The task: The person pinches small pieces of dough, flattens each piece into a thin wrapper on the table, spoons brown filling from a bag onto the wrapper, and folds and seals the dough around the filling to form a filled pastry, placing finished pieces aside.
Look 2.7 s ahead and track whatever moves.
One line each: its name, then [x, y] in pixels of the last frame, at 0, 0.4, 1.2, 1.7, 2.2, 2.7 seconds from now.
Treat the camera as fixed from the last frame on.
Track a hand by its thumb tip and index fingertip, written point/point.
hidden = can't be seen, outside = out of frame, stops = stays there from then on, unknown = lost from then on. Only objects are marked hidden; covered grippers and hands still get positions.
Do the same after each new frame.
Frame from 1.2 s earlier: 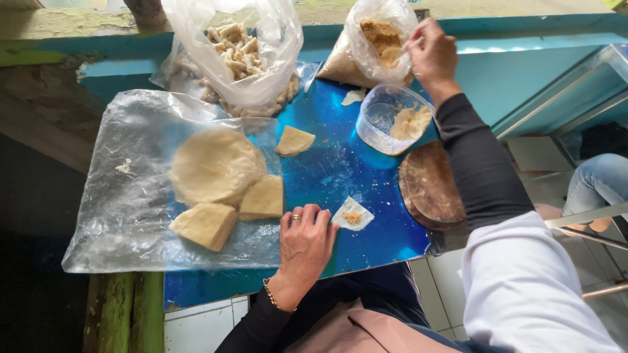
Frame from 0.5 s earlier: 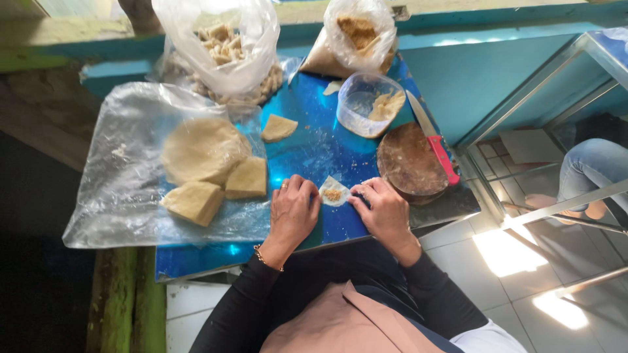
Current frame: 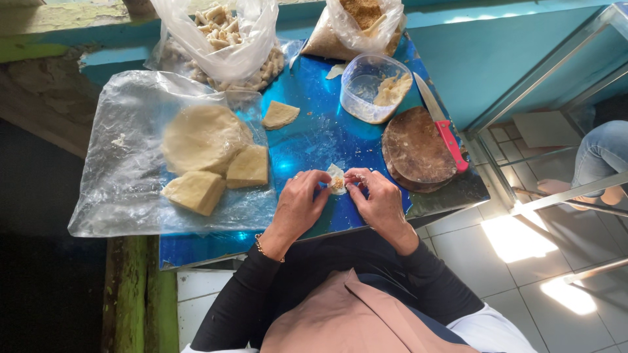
thin dough wrapper with brown filling: [337, 181] [334, 175] [333, 172] stops
left hand: [329, 191]/[327, 182] [328, 188]/[328, 185] [327, 169]/[323, 164] [329, 169]/[325, 170] [332, 173]/[331, 171] [330, 170]/[330, 167]
right hand: [348, 185]/[348, 173] [339, 195]/[338, 182] [340, 189]/[340, 179] [338, 172]/[338, 168] [339, 167]/[340, 164] [342, 168]/[344, 163]

